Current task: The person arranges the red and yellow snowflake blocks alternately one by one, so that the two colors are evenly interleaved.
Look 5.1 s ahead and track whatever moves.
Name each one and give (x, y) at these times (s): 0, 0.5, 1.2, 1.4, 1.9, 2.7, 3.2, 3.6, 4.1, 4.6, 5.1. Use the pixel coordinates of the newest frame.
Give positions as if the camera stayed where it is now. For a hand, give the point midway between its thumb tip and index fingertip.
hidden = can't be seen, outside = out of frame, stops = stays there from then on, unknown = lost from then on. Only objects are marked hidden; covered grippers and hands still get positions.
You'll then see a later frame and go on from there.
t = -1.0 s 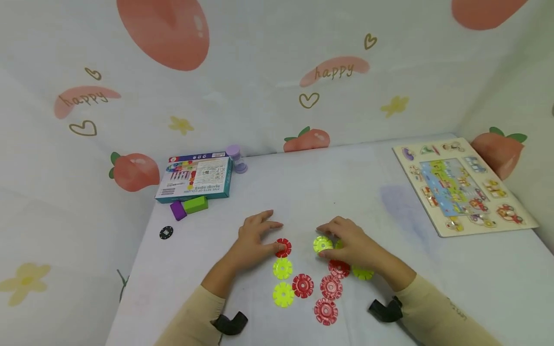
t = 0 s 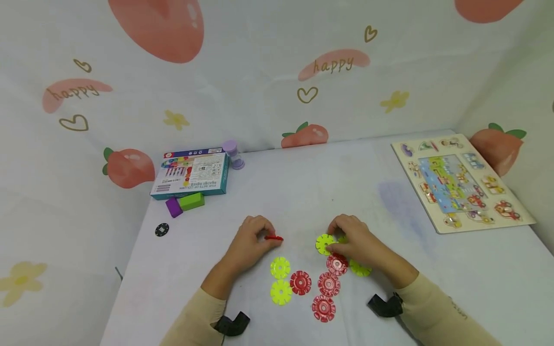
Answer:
red snowflake block: (274, 238) (255, 197) (254, 187) (253, 188) (248, 189) (240, 190) stops
yellow snowflake block: (325, 244) (327, 236) (303, 200) (286, 191) (278, 191) (254, 189) stops
left hand: (275, 239) (252, 194) (260, 202) (260, 203) (256, 203) (248, 206) (246, 206) (247, 205) (254, 206) unknown
right hand: (326, 243) (327, 235) (302, 212) (285, 204) (279, 209) (257, 204) (253, 204) (253, 199) (310, 206) (340, 253) (337, 264)

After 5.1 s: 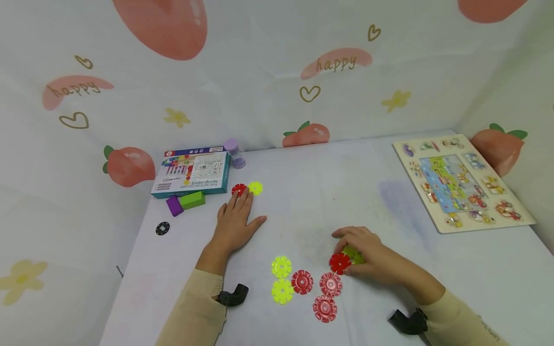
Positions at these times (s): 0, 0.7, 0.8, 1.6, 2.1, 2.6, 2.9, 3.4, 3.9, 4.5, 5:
red snowflake block: (339, 262) (314, 199) (305, 194) (282, 189) (270, 187) stops
yellow snowflake block: (350, 250) (350, 250) (350, 250) (350, 250) (350, 250) (350, 250) (350, 250) (350, 250) (350, 250) (348, 244) (345, 228)
right hand: (339, 264) (315, 203) (306, 198) unknown

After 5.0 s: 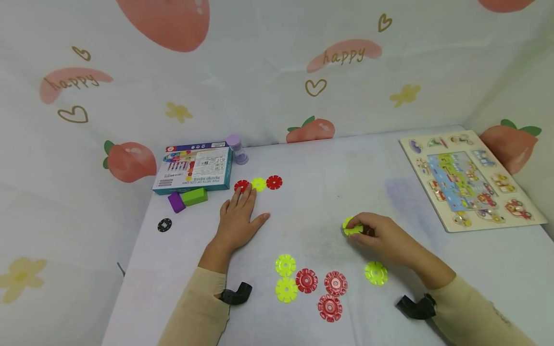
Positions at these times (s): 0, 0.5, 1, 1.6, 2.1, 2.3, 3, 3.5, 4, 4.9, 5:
yellow snowflake block: (351, 227) (310, 186) (297, 178) (291, 176) (290, 178) stops
right hand: (348, 235) (307, 195) (297, 192) (290, 193) stops

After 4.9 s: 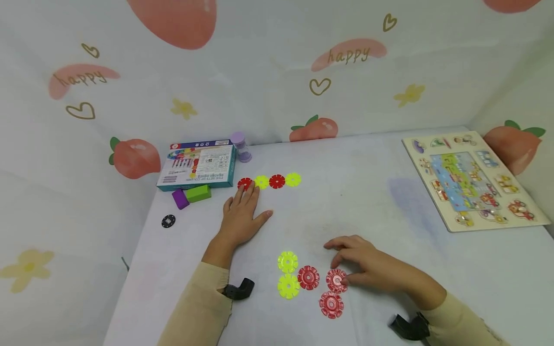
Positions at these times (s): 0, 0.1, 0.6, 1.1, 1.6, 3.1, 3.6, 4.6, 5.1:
red snowflake block: (337, 281) (336, 280) (337, 274) (326, 194) (315, 179) (308, 176) stops
yellow snowflake block: (377, 271) (377, 271) (377, 271) (377, 271) (377, 271) (377, 271) (377, 271) (377, 271) (370, 244)
right hand: (335, 277) (337, 280) (339, 268) (329, 201) (316, 193) (305, 194) (305, 193) (378, 272) (373, 242)

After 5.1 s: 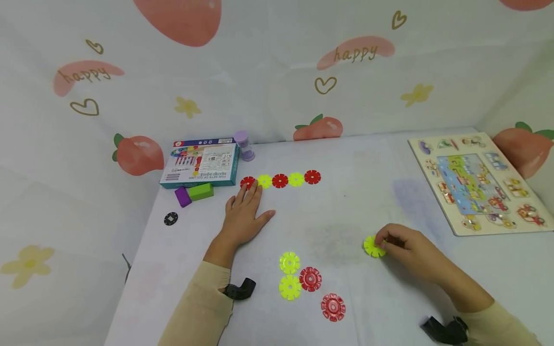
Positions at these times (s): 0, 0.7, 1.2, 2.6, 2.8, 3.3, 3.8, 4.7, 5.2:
yellow snowflake block: (374, 246) (334, 175) (331, 174) stops
red snowflake block: (333, 308) (333, 308) (333, 308) (333, 308) (333, 308) (337, 316) (334, 284) (347, 173) (345, 173)
right hand: (377, 245) (334, 183) (329, 190) (337, 273) (337, 307) (334, 319) (336, 280) (347, 184) (344, 188)

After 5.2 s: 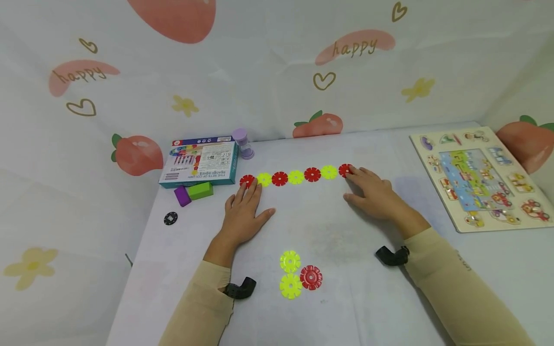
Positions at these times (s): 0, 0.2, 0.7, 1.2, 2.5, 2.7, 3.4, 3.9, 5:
yellow snowflake block: (290, 261) (290, 261) (290, 261) (290, 261) (330, 186) (356, 168) (362, 168) stops
red snowflake block: (311, 278) (311, 278) (311, 278) (311, 278) (311, 278) (311, 278) (311, 278) (311, 278) (309, 259)
right hand: (344, 186) (342, 184) (341, 186) (331, 196) (335, 190) (357, 175) (359, 181) (353, 178) (313, 253)

